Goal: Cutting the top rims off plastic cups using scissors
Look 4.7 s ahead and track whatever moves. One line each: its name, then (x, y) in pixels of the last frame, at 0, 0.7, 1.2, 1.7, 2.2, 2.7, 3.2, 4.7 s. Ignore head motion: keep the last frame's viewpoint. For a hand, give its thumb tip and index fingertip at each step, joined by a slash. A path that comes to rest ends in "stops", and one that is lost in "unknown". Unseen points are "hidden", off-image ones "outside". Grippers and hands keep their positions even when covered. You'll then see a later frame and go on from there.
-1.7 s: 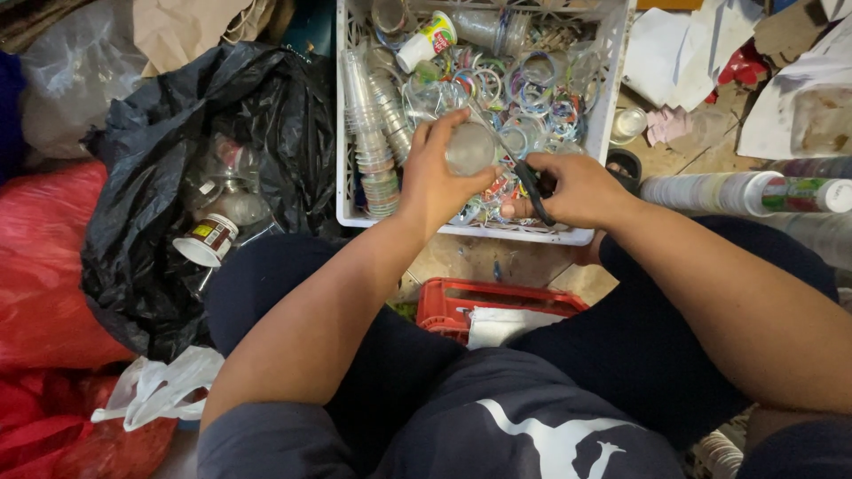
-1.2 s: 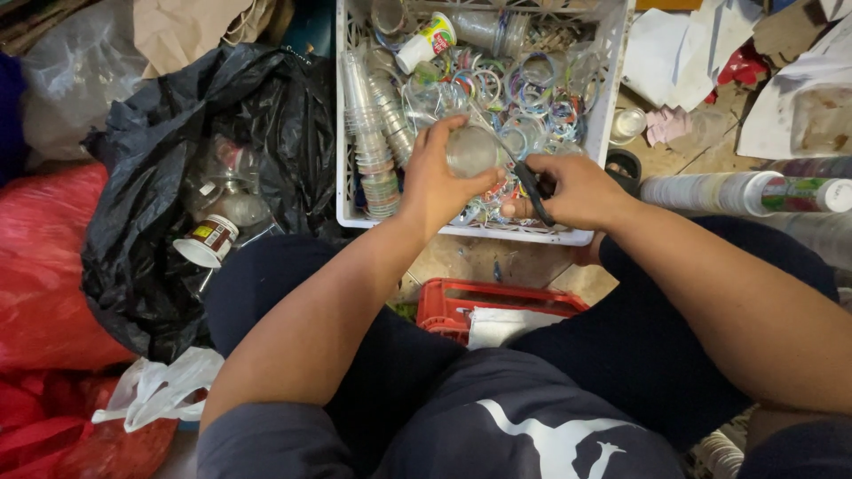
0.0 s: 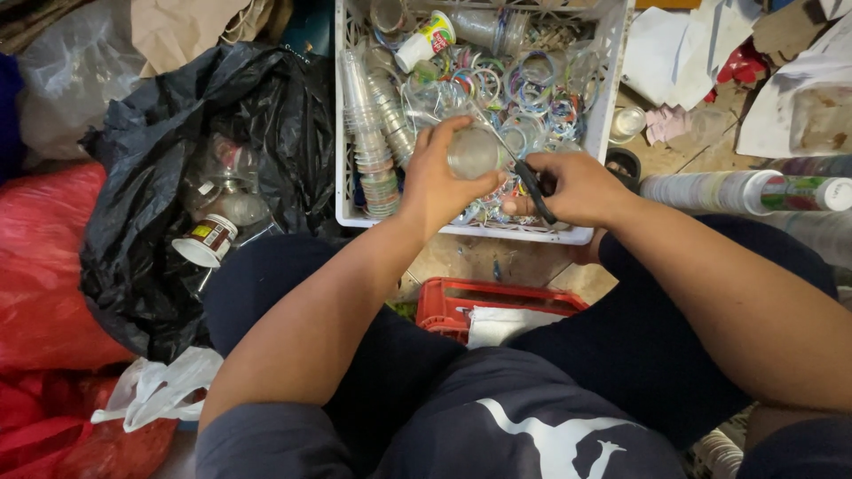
left hand: (500, 179)/(470, 121) (495, 179)/(464, 120) (484, 182)/(464, 113) (491, 172)/(454, 107) (499, 181)/(462, 117) stops

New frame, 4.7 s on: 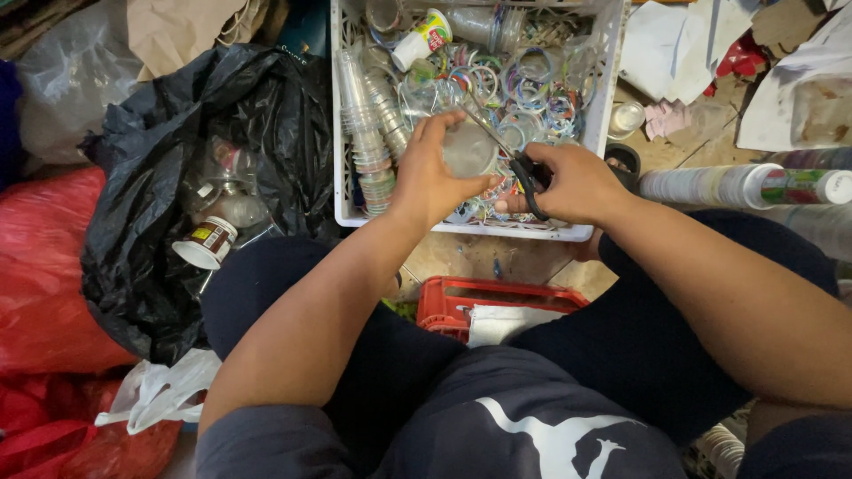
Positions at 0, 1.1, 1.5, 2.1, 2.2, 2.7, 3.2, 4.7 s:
right hand: (503, 210)/(532, 185) (501, 208)/(532, 181) (502, 208)/(531, 180) (506, 205)/(532, 181) (504, 206)/(534, 183) (502, 206)/(531, 181) (500, 204)/(530, 180) (507, 208)/(533, 168)

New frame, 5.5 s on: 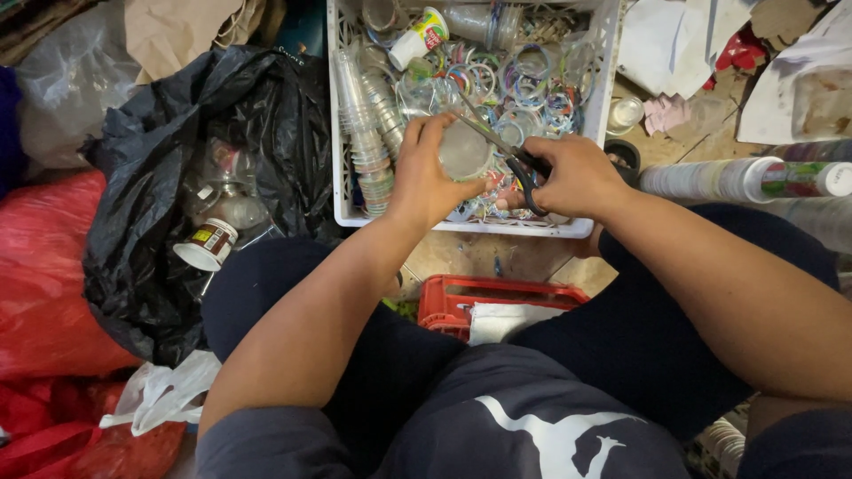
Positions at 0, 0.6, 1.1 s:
black-handled scissors: (511, 156) (511, 155) (526, 141)
left hand: (488, 184)/(456, 122) (488, 179)/(455, 122) (488, 160)/(460, 114)
right hand: (508, 203)/(531, 174) (507, 204)/(529, 173) (523, 174)/(535, 151)

